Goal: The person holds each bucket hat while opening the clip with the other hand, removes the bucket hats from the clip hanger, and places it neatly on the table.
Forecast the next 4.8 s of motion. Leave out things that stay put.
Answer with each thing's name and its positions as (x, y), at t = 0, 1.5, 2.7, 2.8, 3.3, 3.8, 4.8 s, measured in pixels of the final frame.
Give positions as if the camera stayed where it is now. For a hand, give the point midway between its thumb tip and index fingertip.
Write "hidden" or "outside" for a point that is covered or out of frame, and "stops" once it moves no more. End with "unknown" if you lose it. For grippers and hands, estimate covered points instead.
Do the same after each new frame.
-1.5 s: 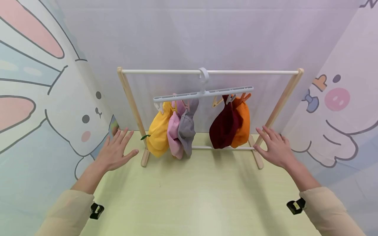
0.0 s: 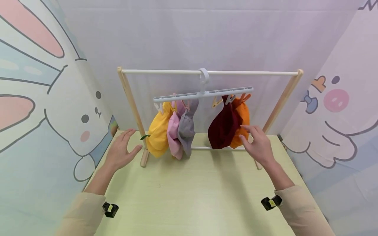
yellow bucket hat: (158, 133) (158, 133) (158, 133) (158, 133) (158, 133) (160, 133) (164, 138)
left hand: (135, 139) (142, 138) (149, 138) (150, 138) (151, 138) (153, 140) (158, 149)
right hand: (243, 133) (216, 133) (196, 129) (195, 128) (185, 128) (180, 128) (173, 125)

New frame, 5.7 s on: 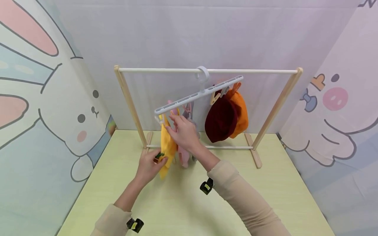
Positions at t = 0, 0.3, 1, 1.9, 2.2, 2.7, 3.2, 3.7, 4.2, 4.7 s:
yellow bucket hat: (168, 148) (169, 152) (171, 157) (169, 158) (170, 158) (171, 159) (171, 159) (172, 160) (172, 161) (171, 172)
left hand: (165, 159) (167, 162) (169, 168) (166, 167) (166, 166) (167, 164) (167, 165) (166, 165) (167, 166) (164, 169)
right hand: (167, 122) (164, 122) (161, 124) (160, 119) (161, 126) (165, 127) stops

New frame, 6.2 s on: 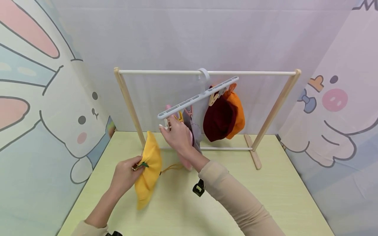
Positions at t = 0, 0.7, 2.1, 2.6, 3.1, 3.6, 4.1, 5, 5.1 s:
yellow bucket hat: (149, 170) (132, 173) (108, 175) (106, 173) (104, 169) (102, 166) (109, 166) (111, 163) (111, 163)
left hand: (141, 168) (123, 169) (101, 164) (100, 162) (98, 157) (95, 157) (101, 160) (108, 172) (108, 174)

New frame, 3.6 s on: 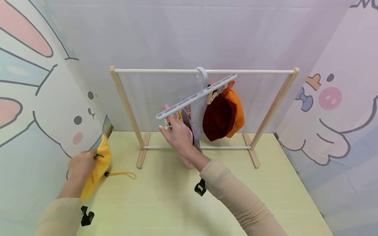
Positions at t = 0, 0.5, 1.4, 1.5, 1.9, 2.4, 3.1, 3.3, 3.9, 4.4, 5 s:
yellow bucket hat: (99, 167) (104, 166) (107, 164) (108, 163) (105, 167) (102, 172) (100, 177) (99, 179) (98, 179) (98, 177) (101, 175)
left hand: (92, 158) (98, 161) (105, 173) (106, 175) (108, 179) (114, 184) (117, 187) (117, 188) (117, 189) (117, 188) (117, 185)

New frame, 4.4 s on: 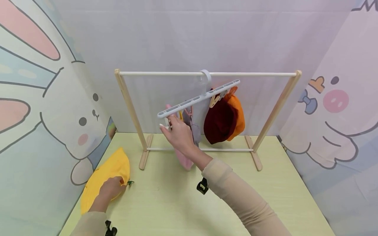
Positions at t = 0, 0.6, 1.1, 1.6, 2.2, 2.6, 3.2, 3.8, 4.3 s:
left hand: (120, 188) (120, 186) (121, 177) (125, 170) (132, 165) (136, 161) (147, 156) (156, 152) (160, 149)
right hand: (162, 123) (161, 123) (161, 122) (162, 122) (165, 121) (164, 123) (162, 126) (168, 122) (176, 118)

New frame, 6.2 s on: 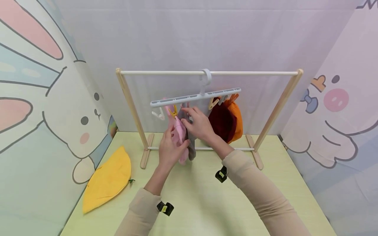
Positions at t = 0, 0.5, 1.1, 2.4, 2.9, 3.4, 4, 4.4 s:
pink bucket hat: (179, 133) (177, 132) (176, 135) (175, 140) (175, 142) (176, 143) (177, 143) (180, 150)
left hand: (180, 133) (178, 132) (175, 140) (176, 147) stops
right hand: (182, 115) (182, 116) (179, 114) (173, 115) (174, 116) (174, 116) (177, 116) (178, 116)

